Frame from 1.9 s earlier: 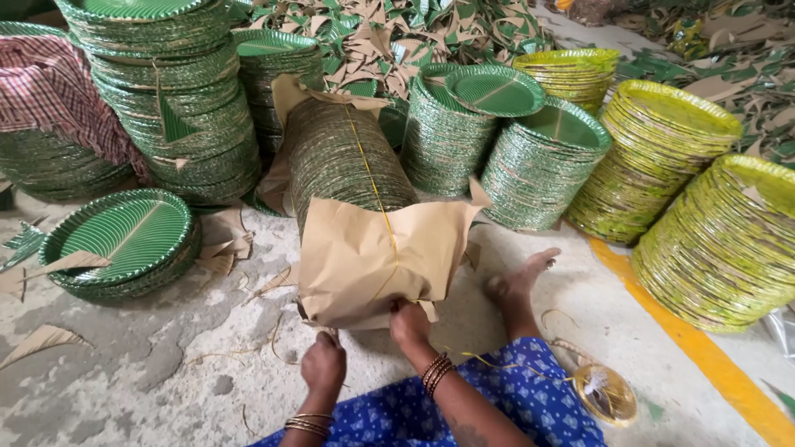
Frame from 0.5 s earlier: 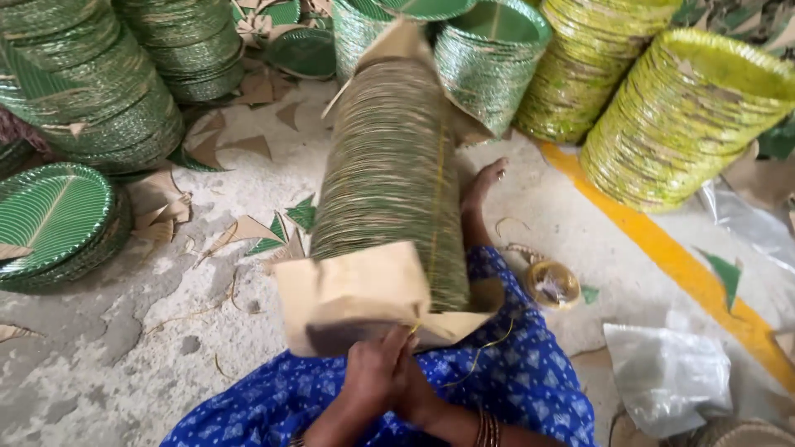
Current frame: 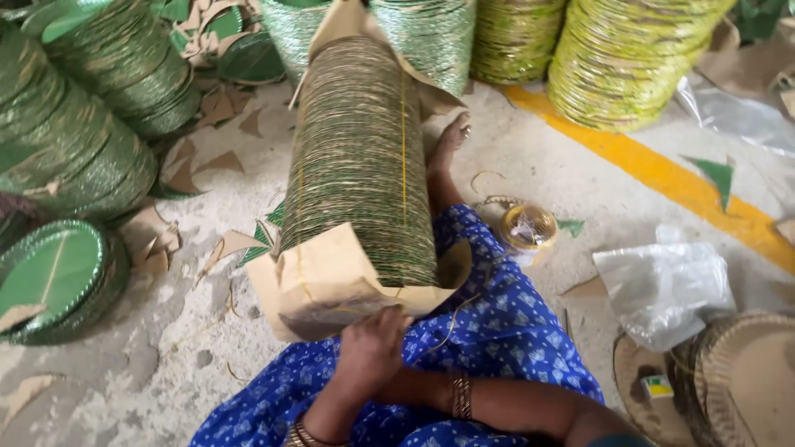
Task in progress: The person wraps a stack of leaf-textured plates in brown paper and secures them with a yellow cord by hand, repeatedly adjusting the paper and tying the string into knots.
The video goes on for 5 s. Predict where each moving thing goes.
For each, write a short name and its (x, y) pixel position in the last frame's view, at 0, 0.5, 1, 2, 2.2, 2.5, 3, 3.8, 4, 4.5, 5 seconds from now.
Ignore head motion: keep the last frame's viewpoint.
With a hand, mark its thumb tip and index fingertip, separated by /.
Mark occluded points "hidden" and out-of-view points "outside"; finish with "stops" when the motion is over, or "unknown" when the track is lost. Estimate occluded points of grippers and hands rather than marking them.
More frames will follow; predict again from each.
stack of green plates with brown paper ends: (358, 186) (369, 186) (317, 197) (299, 201) (273, 211) (280, 200) (293, 192) (272, 209) (261, 211) (248, 222) (261, 220)
yellow cord: (401, 292) (315, 288) (346, 285) (354, 285) (344, 277) (317, 300) (329, 290) (320, 277) (321, 275) (306, 285) (311, 291)
left hand: (406, 322)/(399, 320) (417, 338)/(418, 329) (340, 317)/(339, 313) (364, 312)/(368, 311) (345, 305)/(348, 300) (328, 338)/(334, 342) (349, 315)/(353, 310) (311, 339)/(323, 327) (303, 361)/(324, 365) (331, 330)/(324, 315) (341, 348)/(341, 336)
right hand: (357, 373)/(351, 365) (378, 374)/(375, 378) (355, 373)/(360, 383) (399, 407)/(405, 408) (389, 412)/(403, 409) (384, 408)/(396, 406) (347, 328)/(369, 329) (325, 307)/(335, 310) (321, 307)/(333, 311) (314, 308)/(326, 313) (318, 315)/(331, 318)

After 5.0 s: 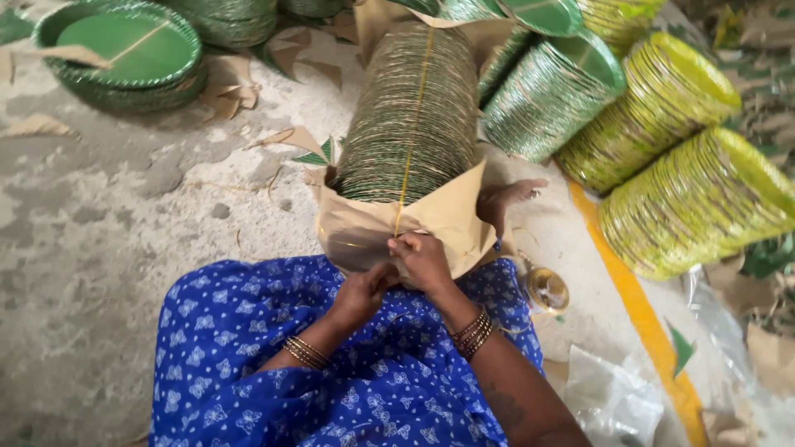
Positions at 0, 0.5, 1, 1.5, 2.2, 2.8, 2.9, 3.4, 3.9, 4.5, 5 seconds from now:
stack of green plates with brown paper ends: (407, 143) (426, 143) (438, 155) (420, 166) (432, 149) (433, 143) (432, 142) (431, 145) (432, 140) (429, 141) (440, 138)
yellow cord: (397, 221) (396, 226) (389, 217) (381, 207) (369, 221) (381, 225) (380, 224) (378, 222) (379, 225) (388, 225) (398, 228)
orange-handled scissors: hidden hidden hidden (604, 437) (603, 410) (601, 391) (604, 368) (556, 272) (576, 352) hidden hidden
left hand: (387, 279)/(394, 270) (379, 274)/(382, 269) (366, 285)/(370, 275) (347, 257)/(345, 262) (370, 264)/(373, 265) (376, 265)/(383, 261) (378, 264)/(384, 260) (376, 261)/(382, 259) (382, 262)/(386, 256) (390, 261)/(391, 257) (387, 261)/(394, 254)
right hand: (389, 243)/(393, 252) (390, 257)/(399, 245) (374, 273)/(365, 238) (536, 315)/(543, 304) (512, 426)/(516, 421) (578, 400)/(577, 384) (591, 381)/(571, 375) (537, 280)/(503, 294) (555, 364)/(542, 364) (523, 389)/(528, 397) (444, 286)/(447, 262)

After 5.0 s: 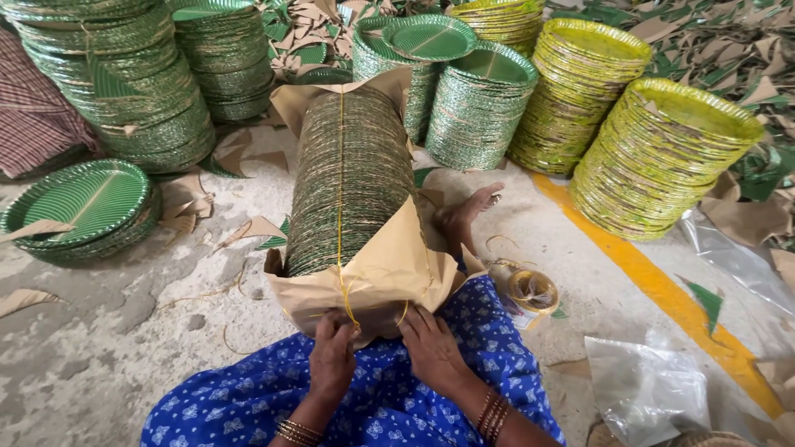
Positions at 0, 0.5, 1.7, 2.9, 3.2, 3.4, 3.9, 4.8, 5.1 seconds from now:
stack of green plates with brown paper ends: (354, 209) (358, 212) (374, 212) stops
yellow cord: (347, 302) (363, 300) (372, 295) (367, 296) (368, 299) (368, 302) (366, 300) stops
left hand: (348, 335)/(353, 326) (351, 336)/(358, 324) (362, 333)/(369, 322) stops
right hand: (406, 340)/(400, 316) (408, 337)/(403, 312) (447, 294)/(445, 302) (383, 344)/(386, 333) (383, 340)/(386, 330) (385, 345)/(387, 329) (383, 335)/(381, 332) (376, 346)/(367, 342) (377, 343)/(371, 337)

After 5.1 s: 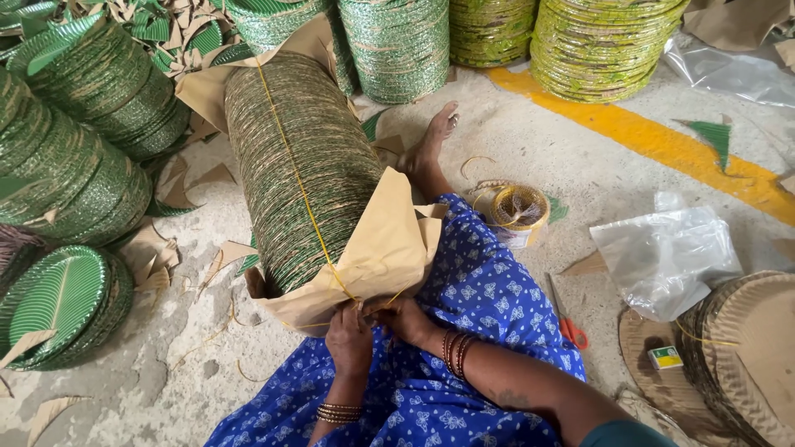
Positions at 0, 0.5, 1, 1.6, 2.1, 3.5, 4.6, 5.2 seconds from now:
stack of green plates with brown paper ends: (313, 192) (318, 193) (312, 187) (291, 196) (284, 208) (289, 207) (315, 181) (320, 185)
yellow cord: (342, 283) (352, 283) (356, 293) (346, 268) (346, 268) (356, 283) (351, 270) (367, 281)
left hand: (359, 308)/(356, 303) (360, 310)/(358, 301) (357, 315)/(360, 302) (364, 311)/(363, 300) (373, 313)/(373, 303) (424, 341)/(410, 344) (355, 283)/(344, 294) (294, 352)/(304, 349)
right hand: (371, 315)/(363, 312) (399, 340)/(392, 331) (407, 403)/(403, 402) (334, 400)/(350, 400) (321, 331)/(329, 336) (286, 197)/(285, 199) (294, 212)/(282, 194) (299, 221)/(290, 206)

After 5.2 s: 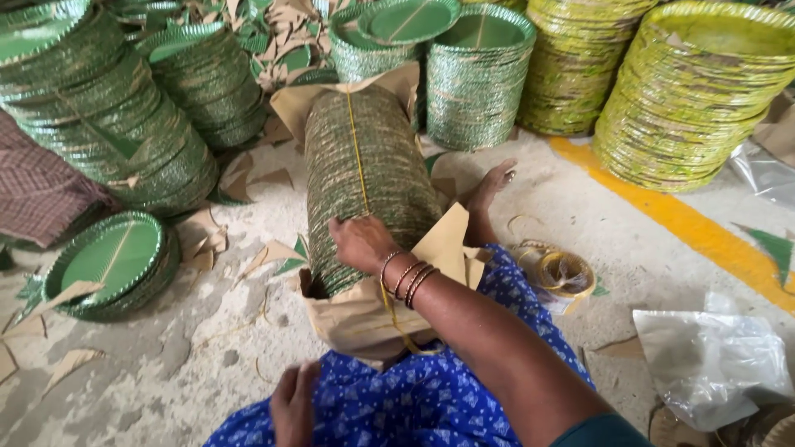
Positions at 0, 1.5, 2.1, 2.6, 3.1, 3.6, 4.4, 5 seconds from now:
stack of green plates with brown paper ends: (373, 217) (353, 214) (348, 214) (355, 215) (354, 214) (351, 216) (338, 217) (325, 234)
yellow cord: (394, 317) (379, 273) (379, 286) (377, 281) (372, 280) (370, 284) (374, 297) (376, 285)
left hand: (306, 367)/(315, 366) (380, 299)/(379, 289) (385, 301)/(383, 300) (380, 294)/(385, 297) (374, 296)/(376, 301) (373, 295)/(375, 300) (371, 340)/(366, 343) (379, 378)/(380, 389)
right hand: (346, 246)/(341, 230) (349, 208)/(349, 217) (311, 257)/(320, 260) (413, 267)/(409, 256) (385, 289)/(376, 288) (377, 294)/(365, 292) (398, 238)/(399, 260) (378, 199)/(381, 221)

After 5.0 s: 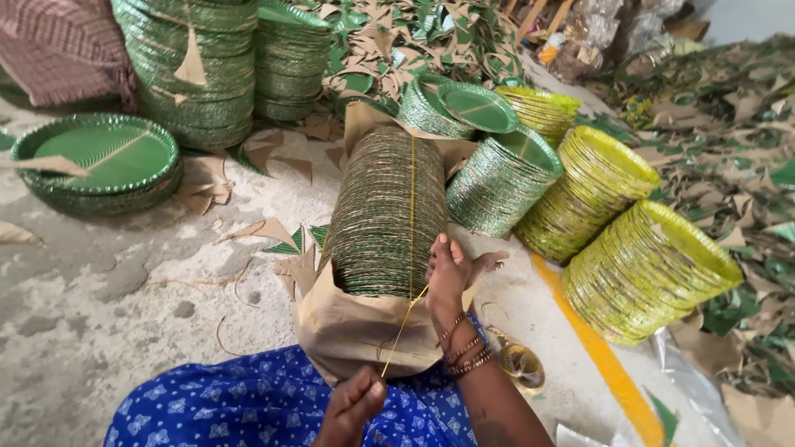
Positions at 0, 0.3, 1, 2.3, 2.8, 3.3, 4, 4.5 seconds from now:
stack of green plates with brown paper ends: (388, 242) (380, 253) (394, 237) (430, 237) (427, 242) (426, 240) (420, 241) (418, 246)
yellow cord: (411, 304) (411, 329) (397, 344) (412, 337) (413, 323) (419, 341) (423, 305) (422, 291)
left hand: (381, 388)/(375, 399) (398, 439)/(388, 444) outside (413, 327)/(431, 308) (420, 309)/(427, 312) (415, 336)/(416, 337) (434, 351)/(436, 343) (422, 349)/(428, 345)
right hand: (442, 234)/(435, 254) (418, 229)/(424, 247) (390, 233)/(393, 237) (397, 238)/(401, 239) (408, 223)/(415, 234) (419, 219)/(423, 232) (464, 276)/(459, 290) (430, 302)/(428, 315)

